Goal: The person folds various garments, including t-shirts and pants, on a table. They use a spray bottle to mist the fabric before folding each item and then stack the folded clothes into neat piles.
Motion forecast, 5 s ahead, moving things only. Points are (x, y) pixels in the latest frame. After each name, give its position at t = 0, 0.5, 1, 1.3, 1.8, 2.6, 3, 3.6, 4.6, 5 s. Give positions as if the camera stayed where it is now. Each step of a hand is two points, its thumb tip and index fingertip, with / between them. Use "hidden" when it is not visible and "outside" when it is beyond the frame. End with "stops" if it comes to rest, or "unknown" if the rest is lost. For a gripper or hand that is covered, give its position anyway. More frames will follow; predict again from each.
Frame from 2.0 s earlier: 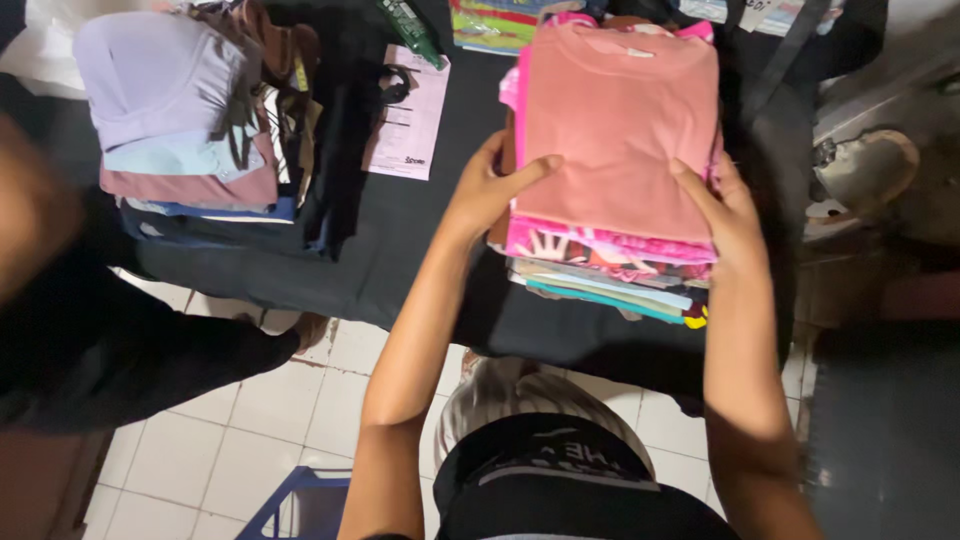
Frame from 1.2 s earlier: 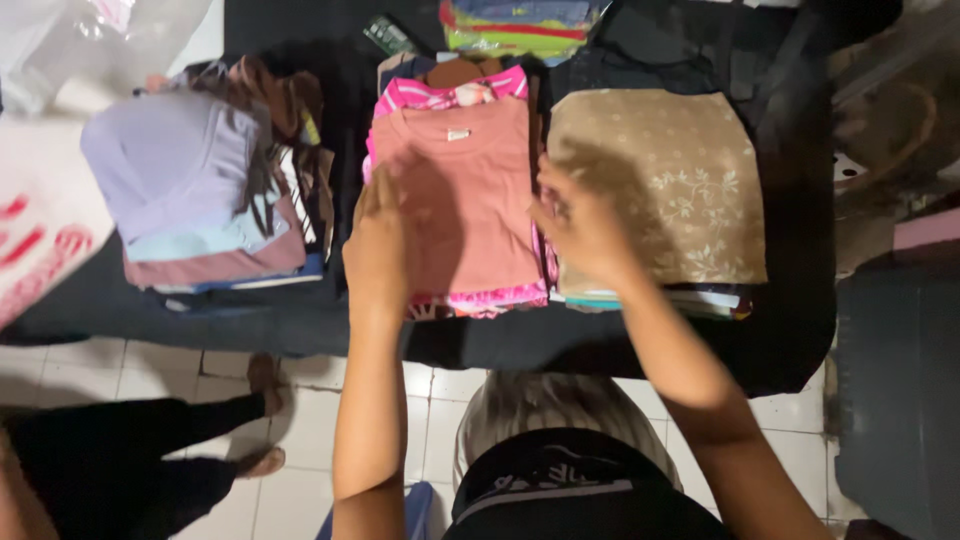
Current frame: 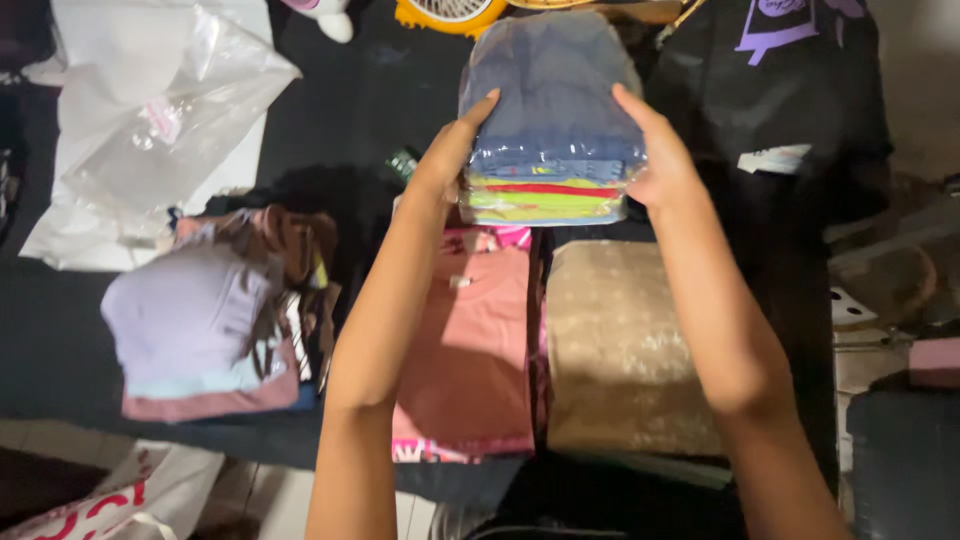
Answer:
plastic-wrapped bundle of clothes with blue top: (550, 114) (555, 466) outside outside outside outside outside hidden hidden hidden
black tote bag with purple print: (780, 83) (780, 83) (780, 83) (780, 83) (780, 83) (780, 83) (780, 83) (780, 83) (755, 45) (752, 68)
left hand: (495, 94)/(512, 116) (466, 459)/(443, 375) outside outside outside outside outside (651, 514)/(608, 466) (665, 108)/(713, 66) (640, 131)/(681, 88)
right hand: (620, 88)/(598, 95) (663, 386)/(629, 352) outside outside outside outside outside (650, 505)/(674, 459) (785, 127)/(785, 72) (758, 156)/(765, 104)

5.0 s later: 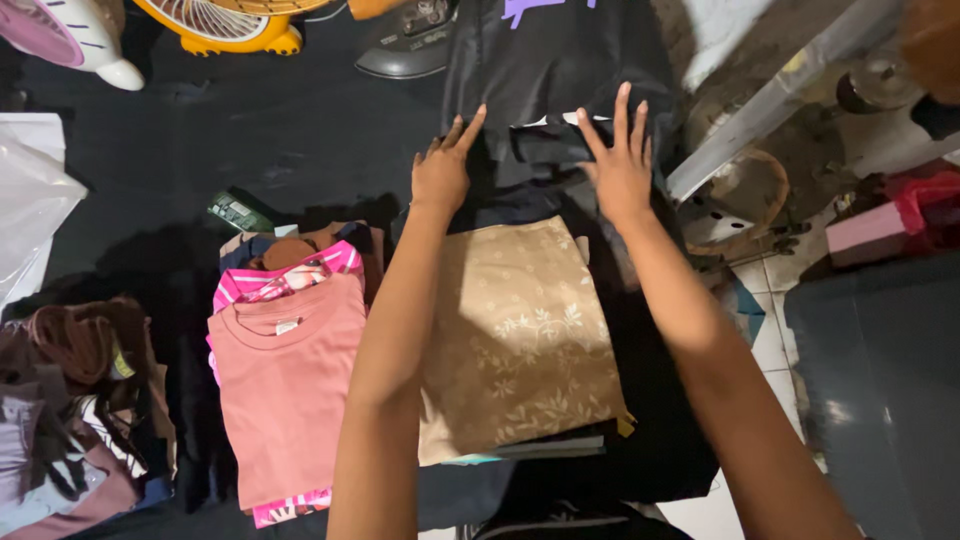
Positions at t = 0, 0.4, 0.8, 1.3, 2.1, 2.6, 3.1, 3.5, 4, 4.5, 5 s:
black tote bag with purple print: (555, 63) (562, 80) (492, 140) stops
yellow stapler: (626, 424) (626, 424) (626, 424) (626, 424) (621, 455) (650, 395) (581, 396) stops
green spray bottle: (240, 213) (240, 213) (240, 213) (240, 213) (240, 213) (240, 213) (240, 213) (240, 213) (243, 212) (431, 301) (511, 427)
left hand: (455, 162)/(482, 105) (461, 193)/(478, 143) (471, 295)/(467, 250) (528, 396)/(505, 346) (541, 473)/(522, 420) (524, 463)/(503, 414) (433, 491)/(393, 434) (164, 374)/(120, 343) (170, 363)/(141, 331) (178, 433)/(201, 394) outside/(468, 504)
right hand: (589, 164)/(577, 108) (632, 143)/(589, 97) (570, 254)/(581, 206) (620, 387)/(620, 359) (616, 539)/(612, 491) (658, 471)/(688, 440) (413, 472)/(405, 431) (152, 320)/(154, 288) (105, 269)/(118, 235) (225, 415)/(214, 381) outside/(485, 507)

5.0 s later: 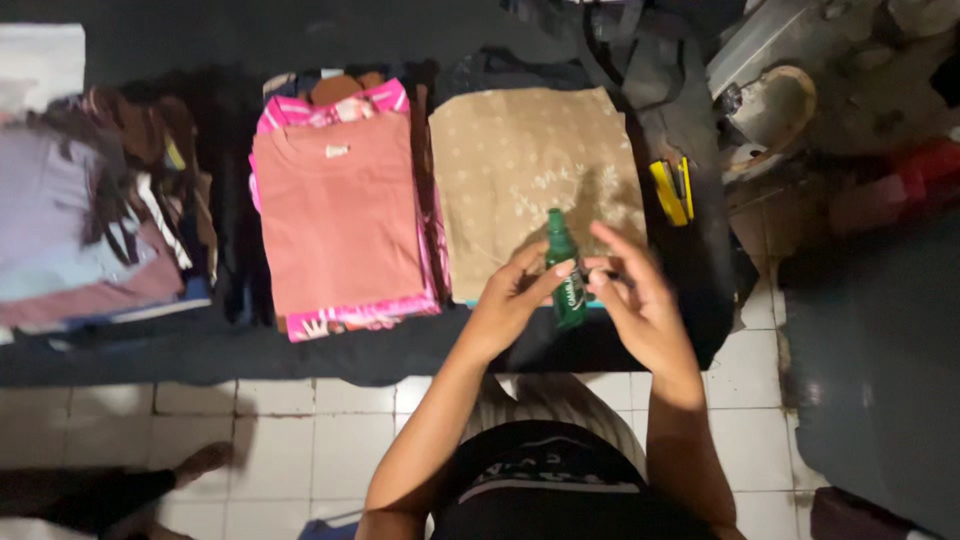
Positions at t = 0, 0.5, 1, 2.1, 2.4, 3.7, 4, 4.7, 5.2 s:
green spray bottle: (566, 273) (609, 296) (625, 268) (289, 244) (486, 258) (600, 227) (596, 208) (593, 231) (598, 169)
left hand: (562, 269)/(569, 244) (602, 321)/(592, 273) (564, 305)/(550, 265) (187, 308)/(122, 251) (265, 311)/(244, 245) (532, 281)/(505, 233) (536, 284)/(497, 230) (540, 292)/(502, 233) (574, 280)/(537, 222)
right hand: (591, 281)/(592, 234) (615, 304)/(608, 258) (608, 295)/(629, 245) (157, 279)/(167, 225) (360, 256)/(390, 224) (572, 226)/(573, 181) (580, 199)/(577, 164) (573, 234)/(570, 194) (583, 166)/(586, 133)

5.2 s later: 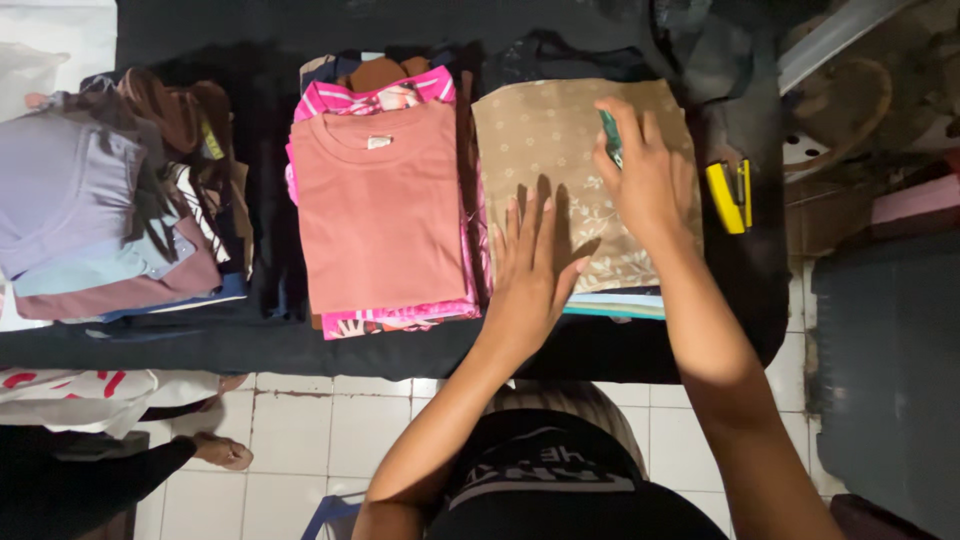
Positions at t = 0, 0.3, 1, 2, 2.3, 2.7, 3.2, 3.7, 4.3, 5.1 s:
green spray bottle: (612, 141) (666, 138) (629, 281) (764, 324) (758, 353) (710, 281) (682, 245) (701, 278) (782, 410) (719, 282)
folded beige floral cloth: (585, 183) (585, 183) (585, 183) (585, 183) (585, 183) (527, 210) (516, 213) (526, 219) (602, 250) (560, 228)
folded black t-shirt with white lettering: (567, 63) (567, 63) (567, 63) (567, 63) (567, 63) (567, 63) (567, 63) (567, 63) (562, 116) (557, 179)
left hand: (585, 264)/(546, 200) (593, 250)/(558, 192) (511, 313)/(498, 256) (681, 322)/(669, 256) (689, 301)/(688, 244) (560, 274)/(554, 224) (551, 289)/(556, 235) (575, 288)/(578, 229) (694, 359)/(708, 292) (594, 301)/(598, 265)
right hand: (599, 138)/(603, 100) (650, 140)/(658, 98) (607, 276)/(599, 244) (734, 300)/(797, 263) (731, 328)/(789, 286) (683, 270)/(720, 239) (661, 237)/(692, 202) (680, 271)/(709, 238) (754, 385)/(814, 358) (696, 273)/(734, 242)

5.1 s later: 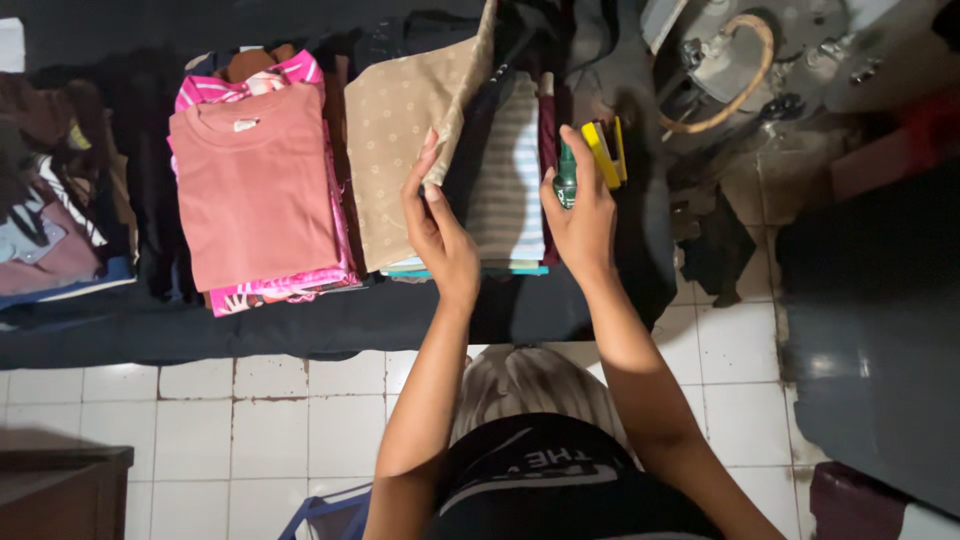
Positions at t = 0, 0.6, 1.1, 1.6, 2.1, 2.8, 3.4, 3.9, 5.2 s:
green spray bottle: (567, 175) (545, 174) (571, 210) (601, 248) (538, 191) (522, 202) (579, 249) (596, 265) (536, 217)
folded beige floral cloth: (420, 135) (407, 131) (430, 140) (439, 142) (377, 117) (376, 122) (434, 150) (445, 152) (386, 116)
folded black t-shirt with white lettering: (474, 135) (458, 128) (516, 119) (477, 103) (437, 87) (438, 92) hidden hidden (433, 98)
folded pale blue striped garment: (507, 177) (507, 177) (507, 177) (507, 177) (439, 129) (441, 128) (515, 225) (420, 252) (455, 97)
folded light green garment: (513, 264) (513, 264) (513, 264) (513, 264) (513, 264) (513, 264) hidden hidden (440, 161)
left hand: (432, 184)/(434, 150) (414, 174)/(416, 137) (480, 189)/(488, 153) (521, 236)/(539, 184) (398, 169)/(377, 120) (398, 165)/(383, 116) (504, 221)/(504, 172) (519, 251)/(553, 196) (392, 168)/(368, 138)
right hand: (549, 171)/(570, 133) (530, 175)/(542, 132) (550, 203)/(571, 166) (642, 195)/(593, 224) (534, 143)/(529, 184) (510, 163)/(512, 197) (583, 198)/(568, 236) (610, 214)/(584, 252) (534, 170)/(528, 206)

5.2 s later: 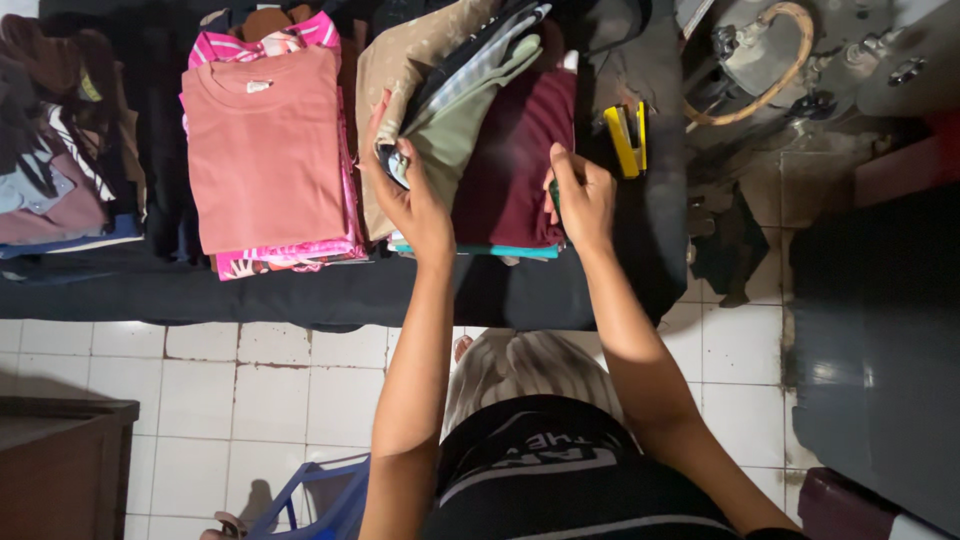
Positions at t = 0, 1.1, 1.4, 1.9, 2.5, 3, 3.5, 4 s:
green spray bottle: (555, 195) (588, 227) (616, 243) (611, 245) (562, 205) (558, 210) (607, 235) (598, 236)
folded beige floral cloth: (402, 83) (442, 117) (463, 129) (465, 126) (405, 97) (416, 111) (452, 128) (452, 128)
folded black t-shirt with white lettering: (453, 63) (543, 72) (532, 67) (515, 58) (494, 48) (510, 56) hidden hidden
folded pale blue striped garment: (477, 63) (476, 182) (546, 223) (548, 212) (412, 171) (435, 173) hidden hidden
folded light green garment: (456, 132) (534, 110) (545, 236) (481, 239) (404, 243) (407, 239) hidden hidden
folded maroon garment: (513, 165) (513, 165) (513, 165) (575, 210) (474, 123) (488, 128) (560, 221) (560, 221)
left hand: (408, 139)/(383, 106) (498, 164)/(488, 118) (571, 237)/(567, 158) (562, 211)/(564, 150) (422, 156)/(418, 133) (446, 156)/(438, 125) (558, 262)/(558, 168) (531, 245)/(552, 163)
right hand: (555, 145)/(546, 183) (589, 180)/(579, 215) (639, 186)/(606, 224) (634, 185)/(601, 224) (565, 145)/(554, 187) (555, 164)/(548, 201) (628, 176)/(598, 212) (615, 178)/(586, 217)

